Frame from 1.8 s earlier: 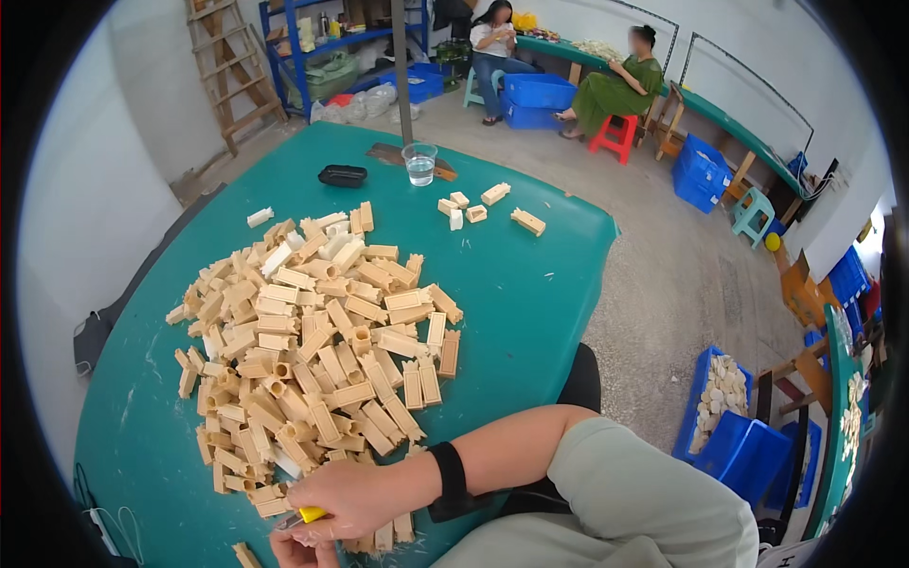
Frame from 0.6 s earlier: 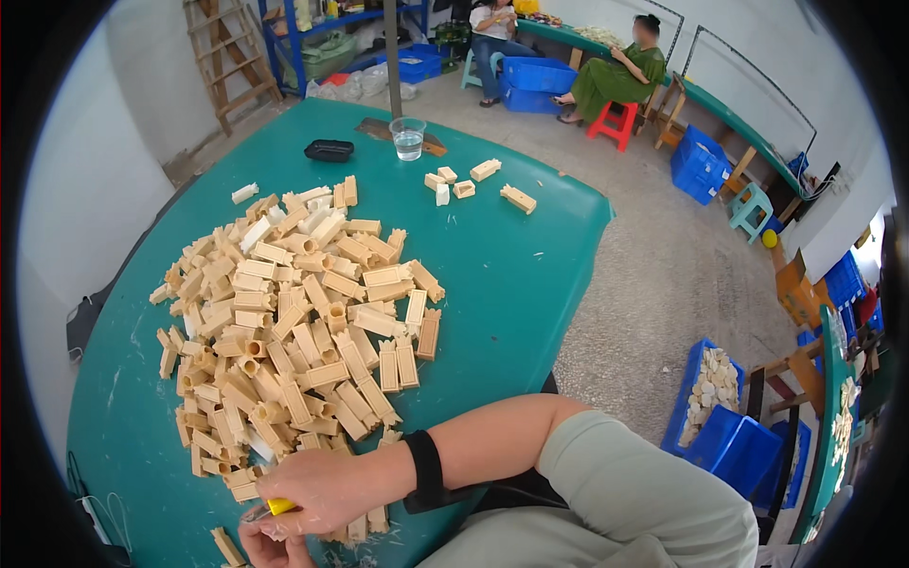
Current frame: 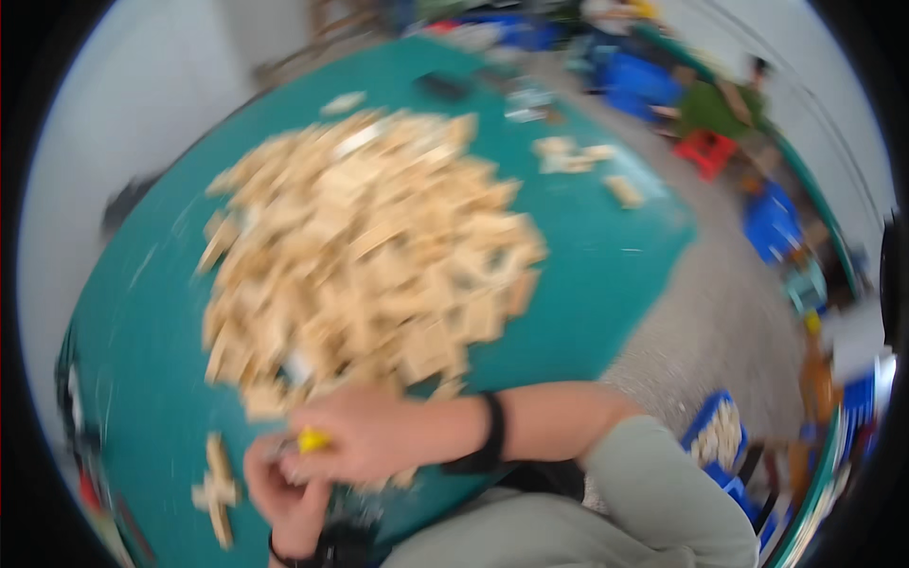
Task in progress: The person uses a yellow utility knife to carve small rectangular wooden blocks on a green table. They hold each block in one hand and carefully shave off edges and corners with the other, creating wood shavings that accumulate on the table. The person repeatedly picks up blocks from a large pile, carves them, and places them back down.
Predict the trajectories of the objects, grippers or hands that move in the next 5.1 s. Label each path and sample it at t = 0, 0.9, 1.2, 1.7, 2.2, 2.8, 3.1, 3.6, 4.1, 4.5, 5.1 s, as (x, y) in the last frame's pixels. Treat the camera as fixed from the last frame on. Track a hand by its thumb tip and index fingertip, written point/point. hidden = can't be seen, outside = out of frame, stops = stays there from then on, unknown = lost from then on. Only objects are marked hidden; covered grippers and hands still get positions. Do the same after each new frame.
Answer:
yellow utility knife: (310, 442) (332, 435) (333, 430) (335, 450) (336, 448) (321, 428) (325, 421) (323, 431) (339, 441) (333, 400) (344, 416)
pale beige rectangular block: (288, 463) (269, 477) (277, 471) (261, 476) (267, 476) (264, 473) (262, 475) (270, 479) (267, 478) (278, 490) (268, 457)
left hand: (328, 469)/(284, 448) (317, 496)/(286, 454) (324, 489)/(306, 440) (314, 483)/(273, 459) (319, 484)/(281, 458) (311, 488)/(280, 446) (301, 492)/(288, 449) (318, 497)/(293, 455) (307, 494)/(299, 455) (312, 500)/(306, 465) (288, 470)/(267, 416)
right hand: (297, 469)/(312, 441) (314, 473)/(328, 438) (309, 464)/(325, 436) (319, 482)/(333, 447) (320, 478)/(335, 441) (309, 447)/(335, 434) (308, 450)/(336, 431) (309, 463)/(334, 437) (323, 474)/(346, 440) (310, 434)/(343, 408) (325, 451)/(325, 431)

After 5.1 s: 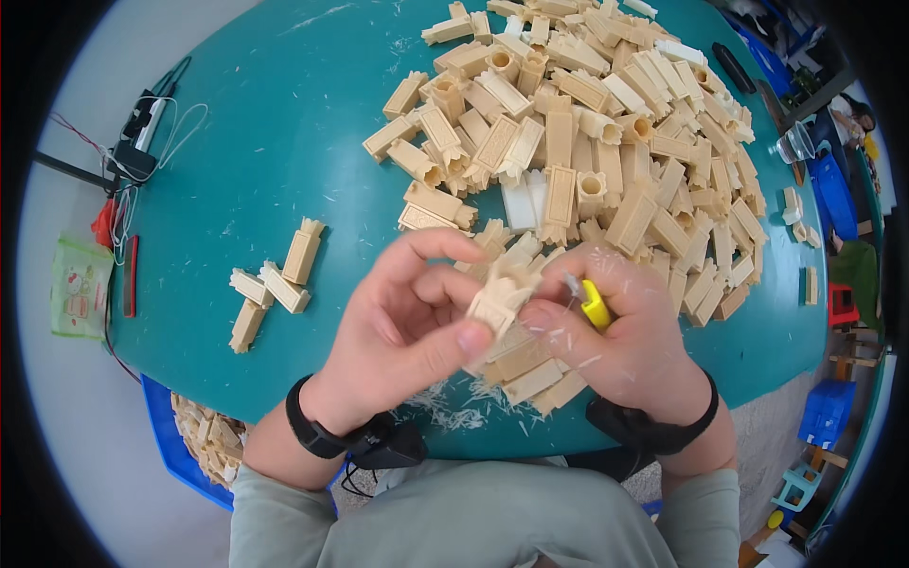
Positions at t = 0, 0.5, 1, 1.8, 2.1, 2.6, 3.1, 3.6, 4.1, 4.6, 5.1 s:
yellow utility knife: (592, 302) (594, 313) (591, 304) (610, 270) (591, 287) (583, 305) (590, 311) (599, 311) (557, 329) (552, 329) (550, 324)
pale beige rectangular block: (498, 307) (505, 344) (482, 343) (322, 263) stops
beige embossed rectangular block: (426, 222) (426, 222) (426, 222) (440, 239) (476, 271) (491, 316) (504, 299) (512, 287) (523, 265) (504, 249) (501, 250)
left hand: (479, 331)/(476, 239) (488, 372)/(516, 261) (473, 353)/(490, 259) (423, 252)/(439, 221) (473, 308)/(462, 225) (478, 351)/(465, 253) (472, 334)/(453, 269) (465, 327)/(453, 310) (488, 343)/(477, 323) (480, 333)/(468, 318) (474, 328)/(464, 316)
right hand: (530, 328)/(546, 303) (520, 340)/(545, 305) (534, 334)/(552, 299) (559, 289)/(571, 273) (540, 315)/(555, 283) (520, 341)/(542, 295) (513, 338)/(551, 285) (550, 328)/(583, 295) (509, 350)/(542, 319) (507, 350)/(537, 324) (504, 341)/(538, 318)

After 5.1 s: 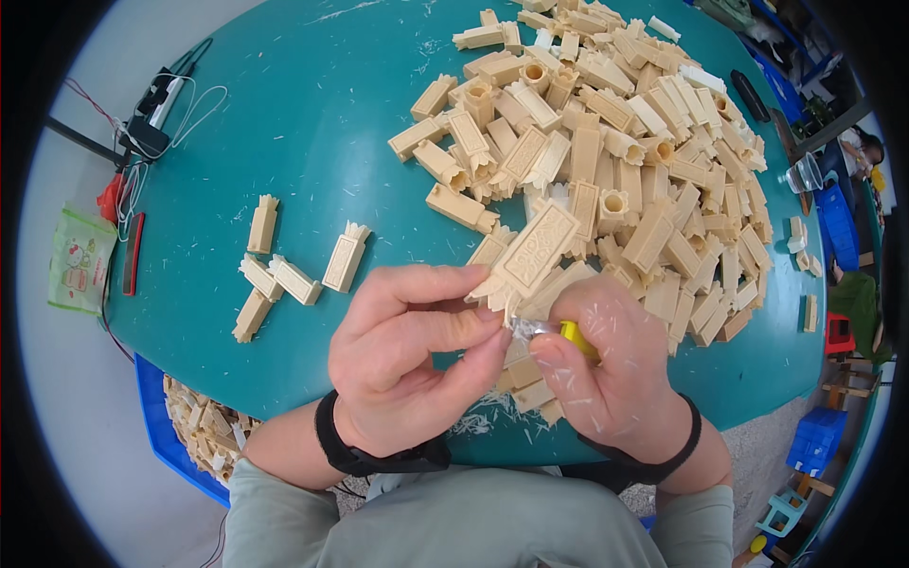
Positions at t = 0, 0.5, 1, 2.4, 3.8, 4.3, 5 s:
yellow utility knife: (568, 334) (622, 315) (605, 326) (566, 334) (572, 347) (601, 294) (572, 322)
beige embossed rectangular block: (530, 258) (538, 271) (516, 307) (470, 325) (485, 330) (495, 338) (485, 323)
left hand: (494, 334)/(489, 321) (494, 332)/(484, 320) (515, 346)/(526, 274) (503, 356)/(474, 296) (508, 375)/(489, 300) (516, 407)/(520, 313) (491, 328)/(492, 305)
right hand: (523, 348)/(556, 328) (561, 329)/(580, 306) (539, 335)/(558, 283) (526, 350)/(561, 335) (528, 376)/(565, 346) (572, 305)/(592, 306) (539, 337)/(567, 332)

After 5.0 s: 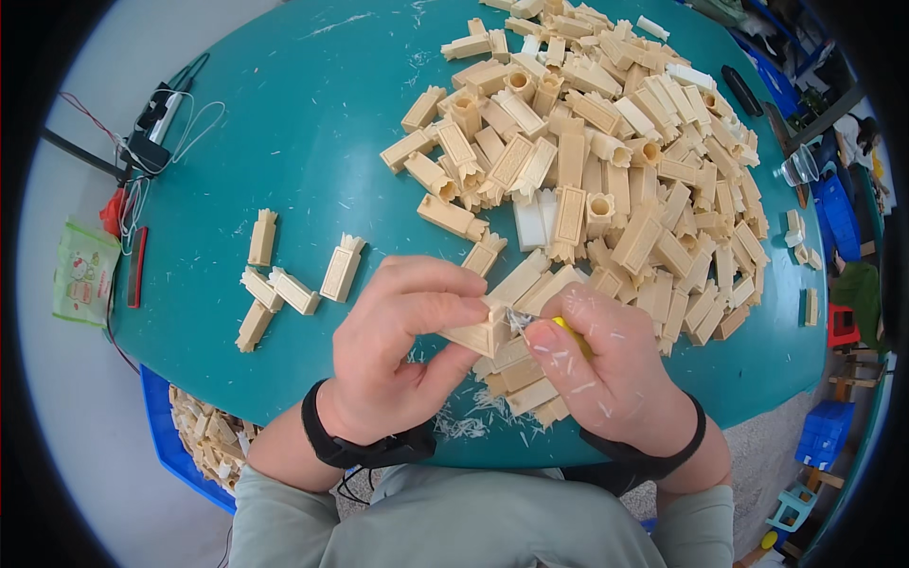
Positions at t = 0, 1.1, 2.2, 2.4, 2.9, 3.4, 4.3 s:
yellow utility knife: (558, 325) (594, 326) (606, 300) (605, 297) (592, 305) (534, 271) (572, 321)
beige embossed rectangular block: (476, 328) (512, 336) (324, 267) stops
tan embossed rectangular block: (483, 256) (483, 256) (481, 270) (485, 275) (489, 288) (357, 205) (461, 205)
left hand: (479, 333)/(476, 310) (496, 360)/(505, 245) (479, 287)/(467, 263) (476, 294)/(473, 257) (462, 310)/(476, 234) (363, 223)/(348, 174) (463, 237)/(449, 167)
right hand: (525, 340)/(555, 335) (537, 338)/(553, 324) (553, 302)/(567, 298) (551, 300)/(567, 296) (540, 306)/(552, 288) (525, 273)/(532, 254) (522, 328)/(513, 271)

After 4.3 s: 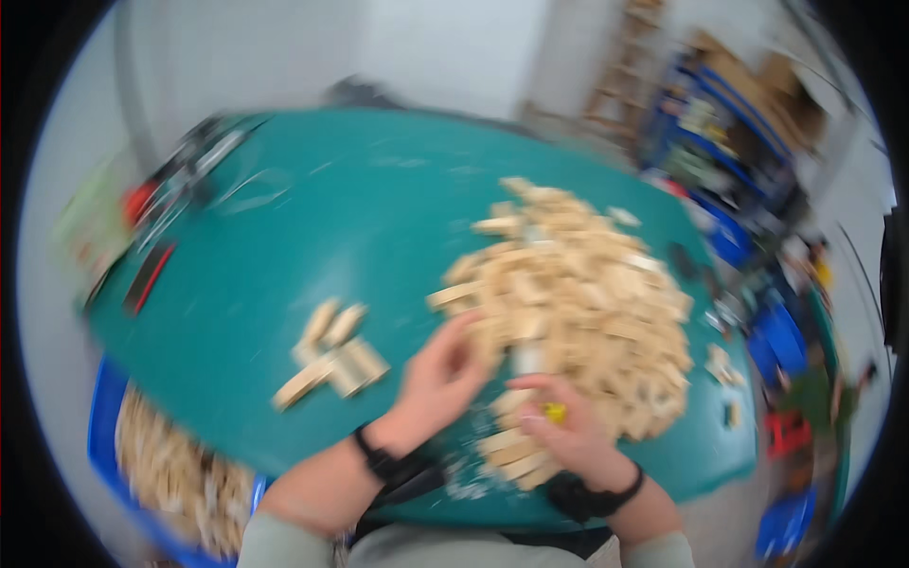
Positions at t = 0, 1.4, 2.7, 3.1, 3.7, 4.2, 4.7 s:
yellow utility knife: (552, 412) (535, 385) (532, 385) (560, 410) (569, 412) (579, 410) (582, 410)
tan embossed rectangular block: (484, 342) (466, 393) (496, 392) (511, 406) (516, 398) (524, 398) (533, 395)
left hand: (485, 362)/(484, 317) (452, 372)/(464, 352) (490, 401)/(495, 373) (501, 434)/(509, 379) (506, 420)/(499, 379) (499, 418)/(497, 400) (501, 421)/(508, 402)
right hand: (523, 415)/(519, 384) (522, 397)/(516, 385) (516, 399)/(512, 383) (526, 418)/(521, 401) (527, 425)/(531, 395) (535, 418)/(544, 382) (544, 411)/(563, 374)

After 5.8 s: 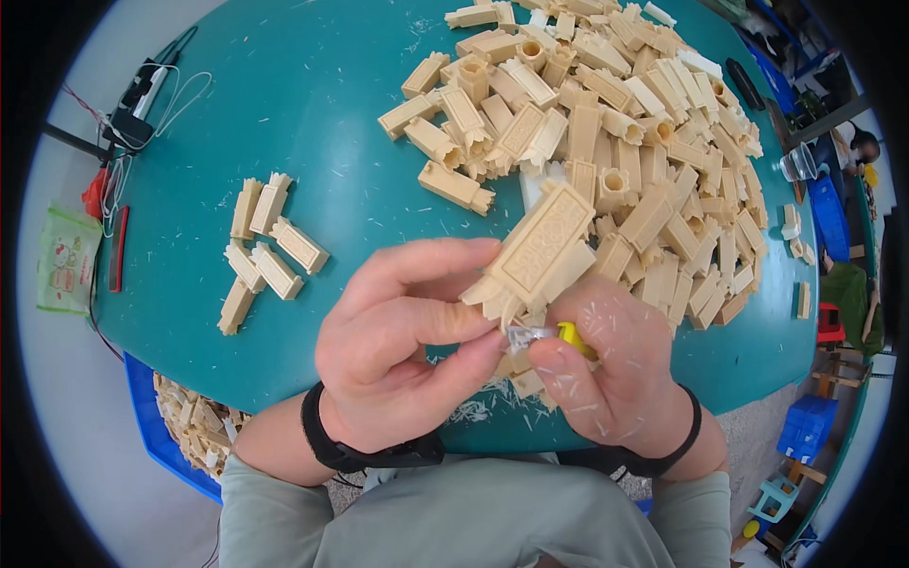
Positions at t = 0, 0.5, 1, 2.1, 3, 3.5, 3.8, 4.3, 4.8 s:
yellow utility knife: (568, 335) (575, 319) (642, 305) (568, 328) (571, 288) (582, 329) (579, 325) (581, 284) (534, 299)
tan embossed rectangular block: (534, 251) (530, 248) (550, 274) (472, 313) (486, 289) (492, 310) (497, 319) (495, 327) (482, 289)
left hand: (485, 335)/(482, 317) (496, 326)/(486, 314) (508, 310)/(503, 261) (494, 334)/(460, 286) (522, 348)/(502, 261) (512, 359)/(480, 267) (500, 360)/(487, 291) (498, 385)/(476, 283) (497, 316)/(488, 274)
right hand: (518, 355)/(557, 333) (528, 337)/(560, 315) (570, 300)/(586, 246) (526, 347)/(558, 327) (568, 303)/(572, 307) (544, 355)/(570, 334) (538, 348)/(571, 322) (581, 295)/(585, 307) (552, 307)/(565, 318)

